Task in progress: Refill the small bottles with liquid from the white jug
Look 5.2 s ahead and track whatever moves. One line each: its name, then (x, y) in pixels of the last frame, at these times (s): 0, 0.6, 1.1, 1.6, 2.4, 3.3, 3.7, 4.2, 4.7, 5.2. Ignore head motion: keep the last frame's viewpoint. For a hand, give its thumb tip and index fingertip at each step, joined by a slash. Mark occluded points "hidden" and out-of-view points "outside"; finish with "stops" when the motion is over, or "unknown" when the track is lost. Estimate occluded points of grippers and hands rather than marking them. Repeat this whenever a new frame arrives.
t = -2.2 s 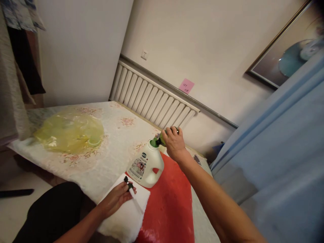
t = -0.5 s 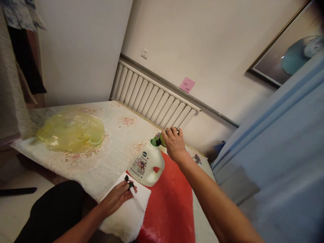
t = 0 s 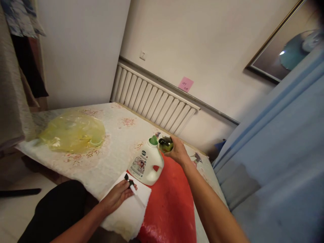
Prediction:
dark brown round bottle: (167, 144) (174, 183) (173, 195) (170, 197) (167, 200) (165, 202) stops
black pump head with white tube: (131, 182) (149, 160) (164, 161) (169, 172) (168, 179) (166, 183) stops
left hand: (130, 182)/(133, 182) (150, 162)/(150, 158) (167, 164)/(164, 158) (171, 179)/(171, 174) (168, 186)/(169, 184) (167, 193)/(171, 181) (169, 190)/(167, 177) (167, 192)/(168, 173) stops
right hand: (166, 152)/(168, 140) (171, 191)/(175, 174) (168, 206)/(177, 183) (166, 207)/(173, 186) (163, 208)/(168, 189) (161, 210)/(167, 190) stops

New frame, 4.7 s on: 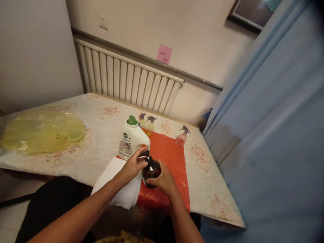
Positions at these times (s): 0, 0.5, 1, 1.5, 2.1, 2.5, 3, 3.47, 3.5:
dark brown round bottle: (151, 173) (151, 173) (151, 175) (159, 168) (161, 147) (153, 137) (147, 132) stops
black pump head with white tube: (148, 157) (148, 158) (147, 158) (156, 154) (161, 136) (152, 129) (147, 126) stops
left hand: (149, 162)/(148, 148) (149, 163)/(149, 149) (148, 163)/(149, 150) (137, 168)/(138, 166) (132, 169)/(131, 169) stops
right hand: (148, 180)/(151, 163) (147, 181)/(151, 163) (147, 182)/(151, 164) (155, 177)/(159, 161) (157, 152)/(163, 143) (149, 143)/(154, 135) (143, 138)/(148, 130) stops

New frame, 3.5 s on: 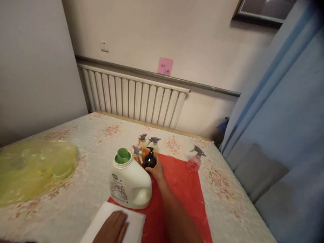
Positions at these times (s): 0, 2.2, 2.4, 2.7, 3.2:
pink spray bottle: (194, 162) (215, 171) (205, 189) (187, 218) (168, 240)
right hand: (146, 168)/(152, 156) (209, 174)/(219, 171) (200, 192)/(210, 183) (182, 225)/(194, 205) outside/(177, 222)

